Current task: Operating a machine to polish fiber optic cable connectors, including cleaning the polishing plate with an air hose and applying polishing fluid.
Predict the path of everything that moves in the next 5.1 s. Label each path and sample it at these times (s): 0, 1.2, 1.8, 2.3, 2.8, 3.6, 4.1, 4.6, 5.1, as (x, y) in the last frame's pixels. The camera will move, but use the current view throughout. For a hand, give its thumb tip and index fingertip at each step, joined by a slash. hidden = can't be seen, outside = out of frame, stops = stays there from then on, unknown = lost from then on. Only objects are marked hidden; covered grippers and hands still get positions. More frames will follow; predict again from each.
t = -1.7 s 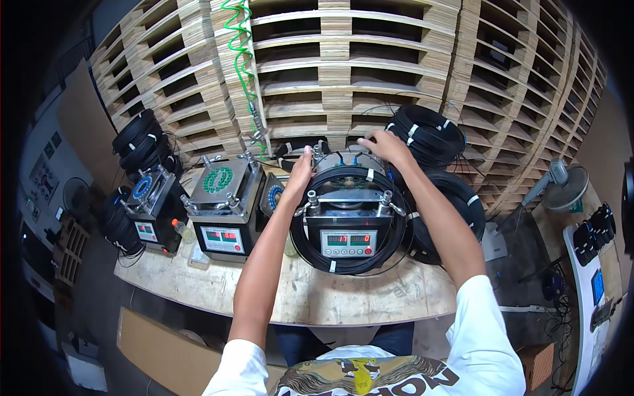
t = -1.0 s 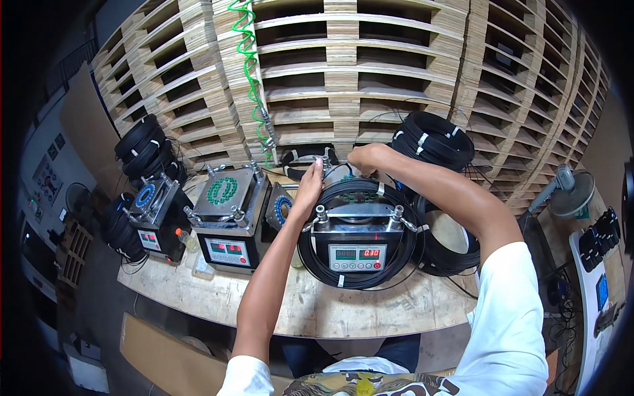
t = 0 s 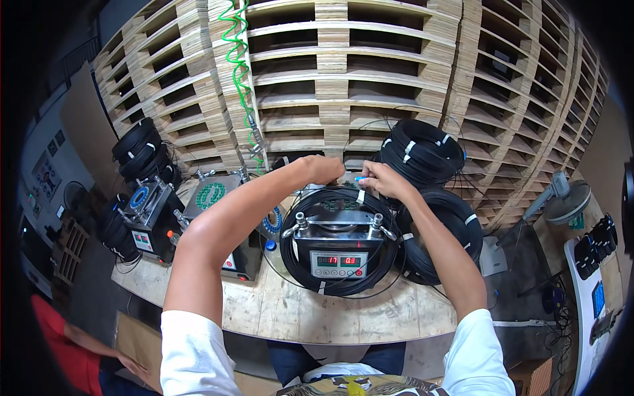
coiled black fiber optic cable: (340, 241) (333, 244) (336, 241) (338, 242) (334, 241) (334, 241) (335, 226) (339, 246) (322, 295)
left hand: (330, 184)/(328, 181) (284, 164)/(292, 155) (331, 163)/(327, 161) (338, 182)/(336, 174) (327, 185)/(337, 179) (319, 204)/(333, 179) (325, 182)/(333, 160) (331, 194)/(340, 172) (309, 249)/(311, 226)
right hand: (357, 183)/(364, 178) (380, 183)/(371, 178) (360, 178)/(341, 157) (347, 181)/(344, 170) (360, 183)/(357, 177) (358, 205)/(354, 185) (357, 181)/(352, 164) (366, 193)/(366, 187) (344, 244)/(337, 226)

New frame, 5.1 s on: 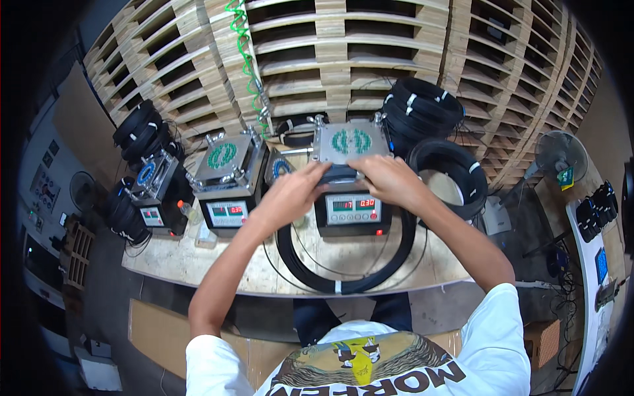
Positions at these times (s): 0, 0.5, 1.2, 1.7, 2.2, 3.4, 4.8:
coiled black fiber optic cable: (346, 230) (350, 292) (355, 282) stops
left hand: (329, 187)/(330, 165) (340, 256)/(342, 245) (339, 248)/(334, 239) (298, 189)/(299, 189) (331, 150)/(323, 143) (326, 135)/(314, 128) (314, 125)/(315, 125)
right hand: (363, 182)/(354, 166) (359, 255)/(355, 243) (364, 247)/(362, 236) (409, 183)/(404, 180) (373, 131)/(374, 140) (385, 113)/(384, 115) (405, 162)/(398, 163)

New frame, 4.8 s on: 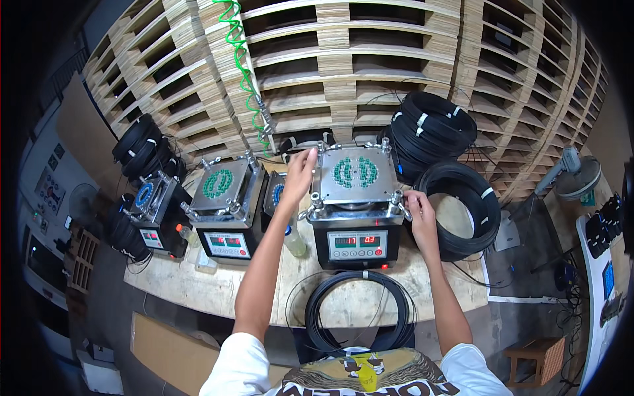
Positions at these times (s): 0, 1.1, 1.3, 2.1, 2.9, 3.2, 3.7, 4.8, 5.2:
square metal fixture plate with green sockets: (356, 173) (356, 173) (356, 173) (349, 147) (315, 140) (315, 139) (326, 137) (308, 139) (316, 135)
metal air gun on green hose: (265, 117) (265, 117) (265, 117) (265, 117) (265, 117) (265, 117) (268, 114) (323, 80) (360, 141)
left hand: (315, 153)/(316, 152) (327, 207)/(325, 206) (321, 183)/(318, 184) (335, 180)/(320, 153) (314, 168)/(309, 180) (316, 169)/(313, 172) (275, 140)/(285, 130) (310, 66)/(326, 63) (306, 160)/(297, 148)
right hand: (413, 196)/(405, 195) (365, 210)/(370, 211) (380, 180)/(383, 193) (379, 122)/(378, 131) (326, 102)/(337, 116) (319, 100)/(329, 114) (344, 105)/(343, 112) (312, 113)/(290, 92) (351, 156)/(342, 144)

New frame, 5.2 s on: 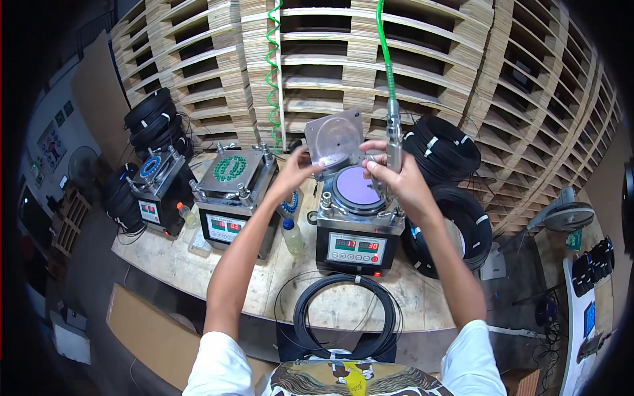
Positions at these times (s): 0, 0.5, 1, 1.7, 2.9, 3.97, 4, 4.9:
metal air gun on green hose: (393, 147) (377, 173) (411, 169) (390, 126) (454, 183) (468, 203) (468, 202) (399, 173)
round purple polishing pad: (357, 186) (357, 186) (357, 186) (357, 186) (370, 186) (368, 185) (369, 185) (344, 154)
left hand: (322, 160)/(314, 148) (326, 169)/(320, 169) (324, 169)/(319, 168) (327, 168)/(318, 171) (372, 193)/(370, 179) (354, 200)/(366, 195) (354, 201)/(367, 197) (331, 168)/(334, 143)
right hand: (372, 162)/(363, 150) (370, 186)/(361, 173) (398, 181)/(390, 166) (383, 138)/(374, 129) (430, 193)/(423, 188) (416, 207)/(408, 204) (416, 207)/(408, 203) (381, 185)/(376, 173)

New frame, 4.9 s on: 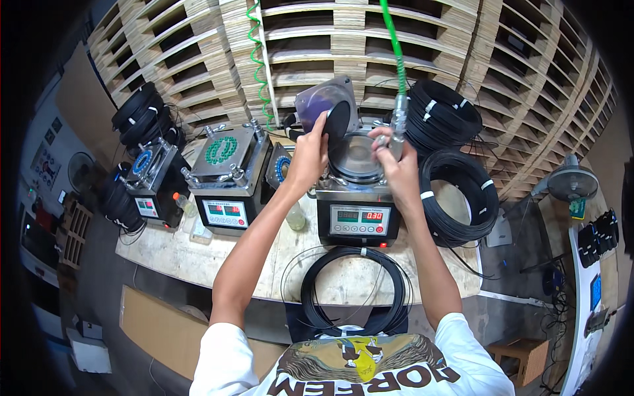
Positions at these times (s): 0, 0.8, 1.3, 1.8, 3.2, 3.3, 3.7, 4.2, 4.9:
metal air gun on green hose: (397, 134) (423, 100) (443, 117) (451, 120) (255, 79) (252, 81) (248, 99) (253, 96) (253, 96)
round purple polishing pad: (337, 123) (344, 122) (352, 126) (362, 153) stops
clear plastic bottle with blue cap: (295, 216) (295, 216) (295, 216) (295, 216) (295, 216) (295, 216) (295, 216) (292, 213) (336, 130)
left hand: (325, 138)/(326, 112) (331, 125)/(335, 104) (334, 137)/(351, 113) (353, 171)/(369, 161) (261, 67)/(256, 69) (261, 69)/(255, 71) (253, 83)/(246, 76) (295, 216)/(276, 195) (342, 143)/(333, 118)
right hand: (379, 151)/(372, 139) (399, 115)/(391, 106) (421, 127)/(413, 121) (430, 129)/(423, 118) (389, 149)/(383, 151) (390, 150)/(384, 153) (393, 149)/(387, 153) (393, 142)/(385, 144) (353, 158)/(354, 117)

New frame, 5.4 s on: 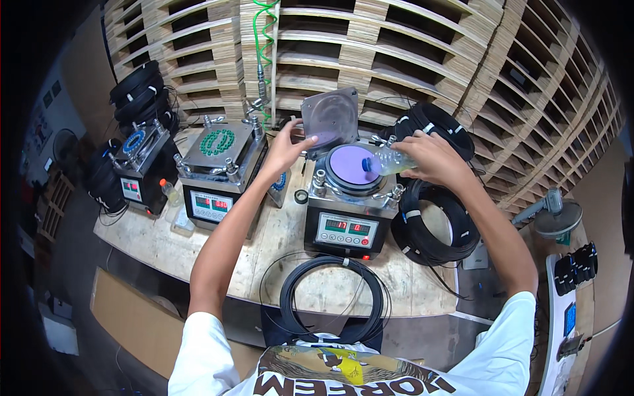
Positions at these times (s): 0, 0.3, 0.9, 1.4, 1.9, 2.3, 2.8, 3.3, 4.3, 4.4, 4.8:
square metal fixture plate with green sockets: (330, 119) (331, 120) (329, 120) (330, 120) (327, 119) (325, 117) (325, 117) (325, 117) (341, 118) (349, 119) (381, 124)
clear plastic bottle with blue cap: (390, 161) (369, 161) (386, 153) (359, 143) (360, 161) (388, 157) (356, 148) (277, 211) (282, 220) stops
left hand: (314, 134)/(299, 120) (316, 141)/(315, 138) (317, 141)/(318, 137) (318, 141)/(318, 141) (315, 142)/(315, 137) (310, 137)/(296, 119) (356, 152)/(343, 116) (287, 212)/(268, 193) (319, 140)/(313, 140) (320, 139)/(316, 137) (341, 149)/(344, 104)
right hand: (403, 174)/(394, 145) (391, 166)/(370, 147) (407, 158)/(389, 143) (381, 145)/(362, 132) (385, 164)/(366, 147) (392, 173)/(392, 149) (377, 164)/(375, 143) (386, 163)/(381, 155) (366, 120)/(363, 120) (368, 109)/(366, 116) (408, 125)/(410, 129)

